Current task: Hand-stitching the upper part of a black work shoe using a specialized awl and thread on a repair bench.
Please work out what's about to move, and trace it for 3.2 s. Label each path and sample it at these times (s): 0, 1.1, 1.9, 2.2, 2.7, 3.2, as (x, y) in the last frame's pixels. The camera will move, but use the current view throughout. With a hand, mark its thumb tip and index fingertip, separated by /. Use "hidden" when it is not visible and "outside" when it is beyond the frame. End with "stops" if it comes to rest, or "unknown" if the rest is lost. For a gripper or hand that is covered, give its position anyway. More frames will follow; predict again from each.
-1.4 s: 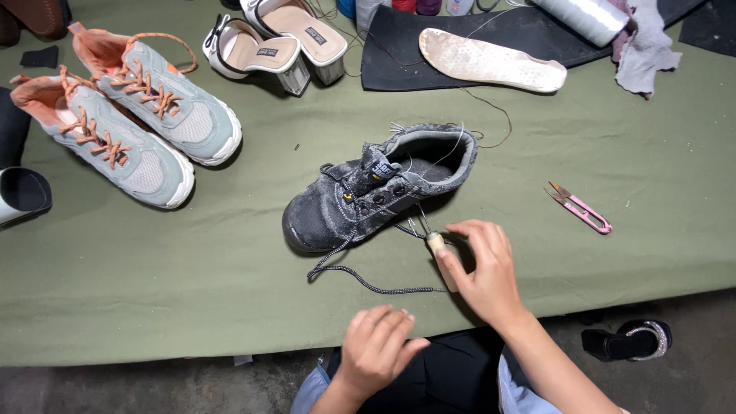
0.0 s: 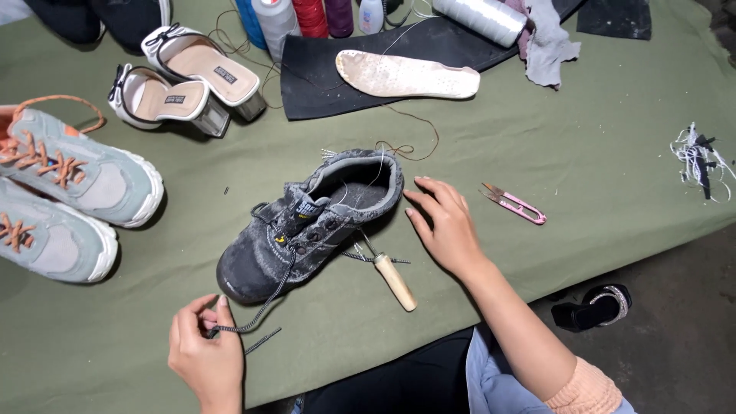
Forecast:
left hand: (216, 302)/(212, 299) (236, 308)/(226, 293) (359, 283)/(347, 246) (476, 321)/(465, 290) (528, 300)/(508, 257) (514, 328)/(514, 283)
right hand: (410, 210)/(407, 192) (415, 211)/(410, 196) (410, 189)/(405, 169) stops

